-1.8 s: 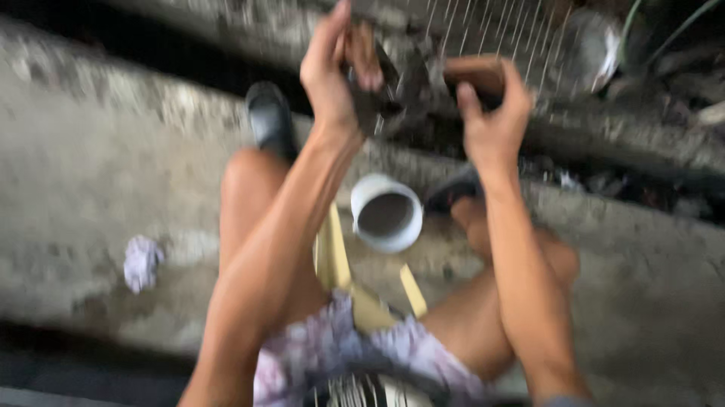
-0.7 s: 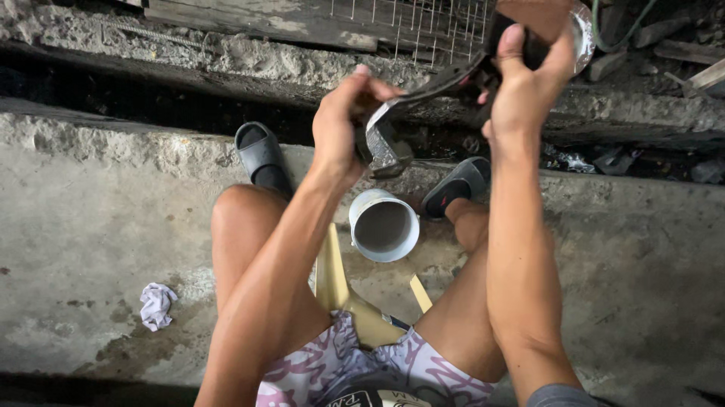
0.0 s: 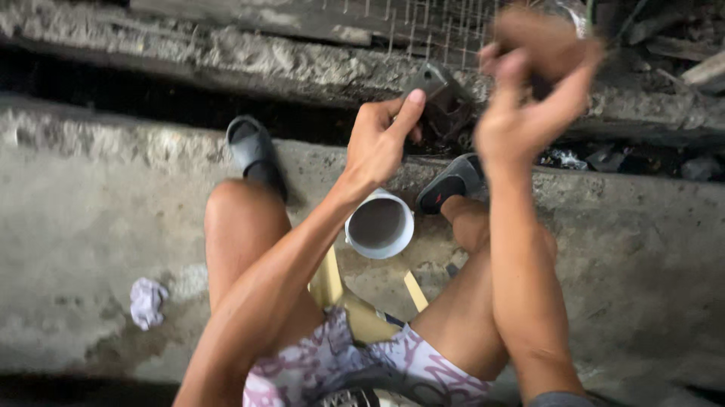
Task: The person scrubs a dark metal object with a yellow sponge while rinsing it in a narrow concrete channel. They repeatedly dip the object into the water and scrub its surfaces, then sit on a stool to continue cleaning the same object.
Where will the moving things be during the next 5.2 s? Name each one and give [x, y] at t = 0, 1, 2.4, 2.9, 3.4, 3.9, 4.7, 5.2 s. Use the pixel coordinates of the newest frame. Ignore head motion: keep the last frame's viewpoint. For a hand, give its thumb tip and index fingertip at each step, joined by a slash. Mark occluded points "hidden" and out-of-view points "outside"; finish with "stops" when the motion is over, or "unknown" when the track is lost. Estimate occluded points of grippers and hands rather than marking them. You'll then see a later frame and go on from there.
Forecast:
dark metal bracket: [442, 104] [424, 138] [389, 124] [386, 125] [413, 129] [431, 138] [422, 173] [428, 177]
yellow-brown sponge with black abrasive sheet: [537, 47] [459, 41] [446, 112] [432, 114] [431, 87] [423, 103] [367, 128] [375, 135]
left hand: [417, 94]/[413, 138] [410, 104]/[440, 161] [426, 164]/[413, 147] [427, 159]/[420, 136] [444, 169]/[429, 151] [456, 179]/[446, 165] [405, 214]/[434, 112] [400, 204]/[442, 149]
right hand: [497, 47]/[517, 27] [466, 45]/[440, 61] [444, 111]/[438, 96] [431, 120]/[422, 114] [431, 84]/[426, 75] [446, 118]/[426, 105] [371, 154]/[368, 140] [389, 153]/[389, 126]

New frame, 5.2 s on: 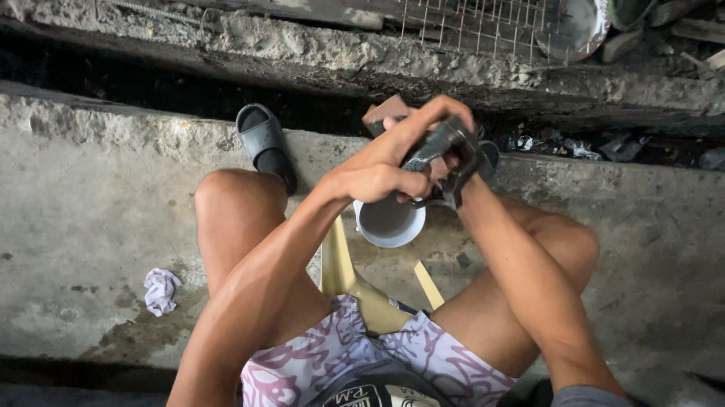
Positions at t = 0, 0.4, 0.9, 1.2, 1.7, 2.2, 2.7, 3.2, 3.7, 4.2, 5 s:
dark metal bracket: [445, 158] [421, 124] [402, 128] [402, 118] [391, 121] [391, 94] [387, 90] [392, 97] [393, 79] [393, 78] [406, 81]
yellow-brown sponge with black abrasive sheet: [387, 118] [487, 69] [426, 102] [431, 101] [416, 105] [454, 88] [423, 67] [411, 55] outside [485, 41] [467, 62]
left hand: [415, 187]/[460, 129] [425, 165]/[434, 94] [380, 80]/[419, 87] [376, 70]/[402, 76] [359, 73]/[396, 80] [353, 65]/[408, 56] [361, 41]/[407, 44] [366, 45]/[402, 63] [358, 46]/[411, 46] [363, 45]/[409, 43] [383, 41]/[423, 48]
right hand: [402, 136]/[402, 108] [471, 74]/[481, 59] [416, 101]/[440, 90] [415, 92]/[435, 78] [411, 106]/[420, 82] [433, 89]/[464, 72] [415, 66]/[439, 44] [407, 74]/[430, 50] [458, 26]/outside [471, 89]/[498, 22] [444, 59]/[482, 10]

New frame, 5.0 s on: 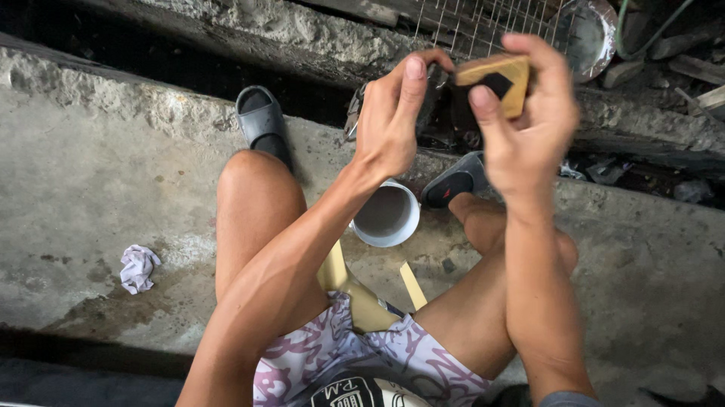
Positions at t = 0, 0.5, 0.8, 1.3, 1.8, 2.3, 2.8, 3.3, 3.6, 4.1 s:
dark metal bracket: [428, 99] [422, 91] [421, 77] [421, 95] [425, 101] [428, 99] [440, 108] [430, 111] stops
yellow-brown sponge with black abrasive sheet: [489, 90] [465, 91] [471, 81] [456, 66] [458, 59] [456, 52] [527, 73] [469, 83] [460, 77] [462, 80]
left hand: [414, 61]/[446, 68] [400, 35]/[434, 48] [397, 24]/[433, 39] [410, 41]/[429, 70] [418, 47]/[432, 72] [416, 58]/[426, 70] [433, 84]/[466, 74] [422, 63]/[439, 72] [412, 62]/[432, 69] [410, 59]/[435, 70]
right hand: [469, 84]/[510, 44] [440, 85]/[476, 44] [449, 74]/[479, 29] [450, 53]/[484, 14] [452, 55]/[487, 15] [450, 39]/[478, 7] [528, 56]/[550, 47] [444, 87]/[480, 42] [445, 68]/[481, 19] [445, 72]/[472, 39]

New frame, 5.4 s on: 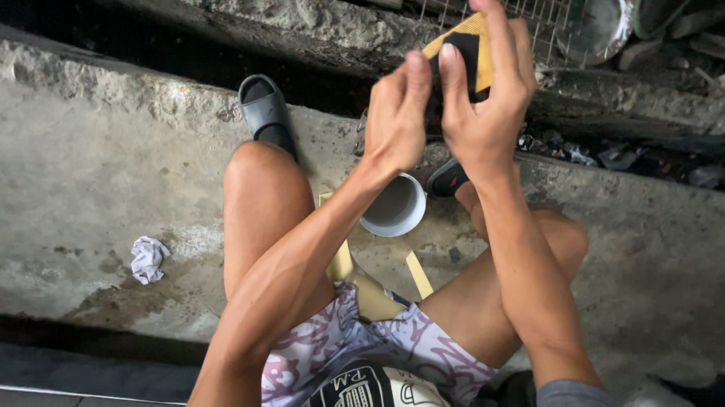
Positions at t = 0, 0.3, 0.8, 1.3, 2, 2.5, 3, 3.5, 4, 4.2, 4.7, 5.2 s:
dark metal bracket: [433, 111] [421, 101] [425, 80] [427, 85] [436, 87] [426, 72] [435, 78] [437, 79] [437, 78] [434, 79] [432, 79] [428, 89]
yellow-brown sponge with black abrasive sheet: [459, 59] [452, 68] [521, 61] [536, 63] [483, 64] [487, 63] [490, 79] [479, 71] [479, 59] [476, 57] [477, 50] [486, 63]
left hand: [417, 56]/[439, 63] [401, 49]/[428, 61] [401, 50]/[444, 44] [396, 48]/[445, 50] [425, 59]/[447, 51] [412, 34]/[435, 27] [419, 41]/[440, 36] [429, 44]/[444, 36] [432, 52]/[441, 34] [428, 54]/[437, 38] [428, 56]/[436, 39] [421, 67]/[431, 48]
right hand: [451, 51]/[482, 11] [450, 67]/[477, 30] [527, 84]/[536, 35] [542, 66]/[522, 51] [477, 68]/[486, 38] [488, 74]/[493, 38] [509, 59]/[478, 55] [492, 57]/[488, 35] [487, 45]/[495, 37] [484, 45]/[493, 34] [482, 34]/[488, 28] [482, 46]/[491, 36]

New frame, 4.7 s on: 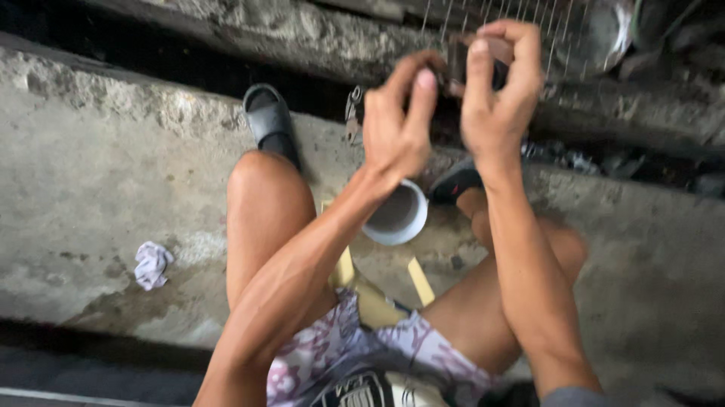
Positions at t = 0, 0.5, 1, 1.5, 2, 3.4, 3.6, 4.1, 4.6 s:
dark metal bracket: [433, 93] [429, 102] [434, 107] [426, 104] [419, 94] [425, 105] [419, 99] [418, 100] [396, 93]
yellow-brown sponge with black abrasive sheet: [476, 66] [485, 77] [484, 81] [483, 71] [466, 102] [507, 61] [541, 78] [501, 78] [424, 94]
left hand: [429, 71]/[436, 55] [422, 81]/[432, 63] [424, 87]/[438, 72] [416, 82]/[432, 72] [419, 67]/[422, 46] [419, 91]/[426, 68] [409, 87]/[418, 59] [414, 84]/[414, 68] [405, 65]/[402, 52]
right hand: [480, 50]/[486, 45] [480, 61]/[489, 52] [478, 70]/[483, 69] [486, 43]/[486, 47] [462, 71]/[469, 69] [508, 44]/[518, 43] [528, 61]/[548, 47] [476, 79]/[501, 57] [442, 111]/[445, 54]

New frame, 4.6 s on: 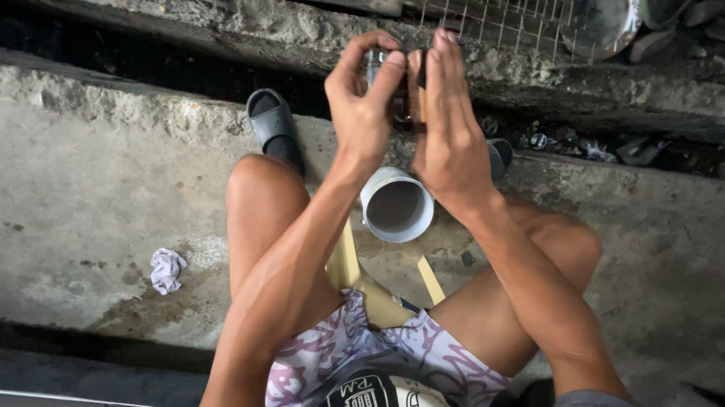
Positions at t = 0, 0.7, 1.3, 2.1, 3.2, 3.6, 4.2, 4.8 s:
dark metal bracket: [391, 88] [384, 82] [388, 74] [398, 72] [403, 76] [402, 74] [406, 77] [397, 73]
yellow-brown sponge with black abrasive sheet: [419, 88] [433, 75] [435, 64] [471, 65] [477, 65] [470, 67] [479, 73] [466, 66]
left hand: [398, 59]/[394, 46] [404, 52]/[403, 45] [399, 39]/[397, 30] [445, 62]/[414, 52] [453, 71]/[419, 55] [447, 69]/[417, 52] [403, 41]/[406, 39] [431, 68]/[412, 53]
right hand: [438, 104]/[437, 45] [436, 78]/[452, 30] [432, 78]/[437, 38] [505, 64]/[484, 13] [472, 72]/[476, 54] [470, 78]/[460, 49] [470, 72]/[474, 63] [471, 60]/[466, 47]

